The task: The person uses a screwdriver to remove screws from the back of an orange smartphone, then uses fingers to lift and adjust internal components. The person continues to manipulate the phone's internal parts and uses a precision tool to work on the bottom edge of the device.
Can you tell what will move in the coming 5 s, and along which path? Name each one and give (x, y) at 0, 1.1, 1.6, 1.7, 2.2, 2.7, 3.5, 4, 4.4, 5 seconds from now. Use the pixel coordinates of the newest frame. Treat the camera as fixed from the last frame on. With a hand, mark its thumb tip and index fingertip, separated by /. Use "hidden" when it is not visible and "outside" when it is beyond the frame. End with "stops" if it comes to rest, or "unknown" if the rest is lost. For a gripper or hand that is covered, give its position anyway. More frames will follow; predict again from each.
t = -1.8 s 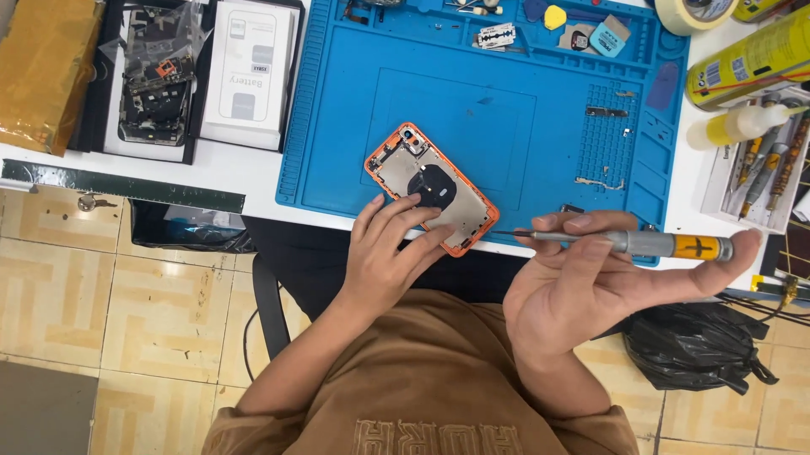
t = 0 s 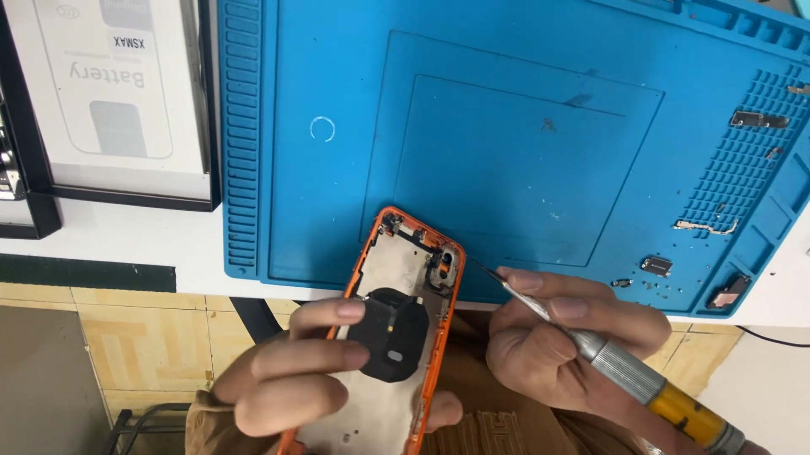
orange smartphone housing: (377, 344) (313, 284) (430, 263) (442, 265) (461, 248) (468, 272) (473, 280) (470, 279) stops
silver and yellow precision screwdriver: (626, 370) (587, 321) (499, 359) (501, 349) (505, 330) (492, 332) (488, 314) (483, 314) (478, 315) (409, 364)
left hand: (451, 431)/(341, 392) (347, 300)/(321, 232) (368, 317)/(347, 204) (384, 312)/(326, 216) (352, 280)/(338, 229) (350, 274)/(342, 247) (340, 273)/(344, 245) (337, 271)/(340, 249) (333, 270)/(338, 248) (322, 272)/(338, 250)
right hand: (563, 334)/(645, 364) (520, 312)/(519, 287) unknown

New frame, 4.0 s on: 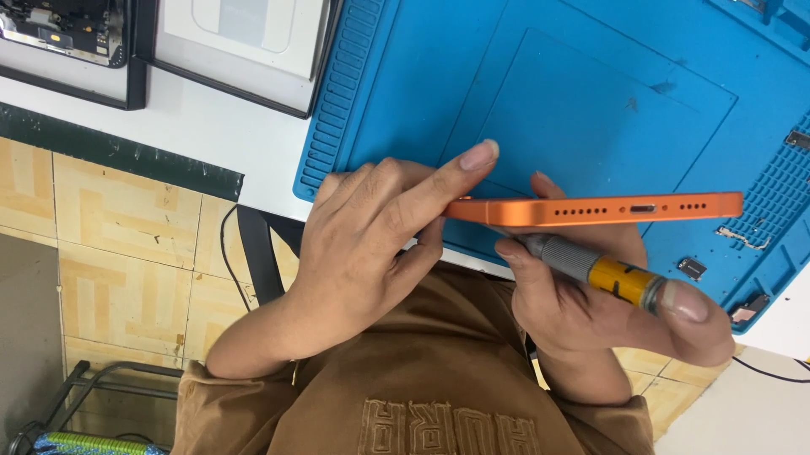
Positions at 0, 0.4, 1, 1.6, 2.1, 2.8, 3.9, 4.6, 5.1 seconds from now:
orange smartphone housing: (589, 210) (590, 206) (592, 203) (583, 178) (497, 161) (560, 132) (534, 125) (533, 123) (486, 106)
silver and yellow precision screwdriver: (572, 259) (570, 258) (551, 260) (520, 241) (521, 208) (511, 224) hidden (528, 245) hidden
left hand: (430, 199)/(474, 158) (428, 197)/(472, 157) (415, 198)/(472, 158) (410, 191)/(470, 152) (415, 204)/(441, 139) (441, 204)/(453, 126) (461, 210)/(454, 127) (455, 213)/(457, 127) (460, 219)/(441, 174)
right hand: (510, 240)/(550, 214) (509, 241)/(547, 204) (527, 262)/(637, 303) (512, 236)/(599, 257) (527, 223)/(592, 180) (511, 242)/(564, 207) (483, 250)/(534, 223) (520, 217)/(542, 219) (551, 198)/(561, 227)

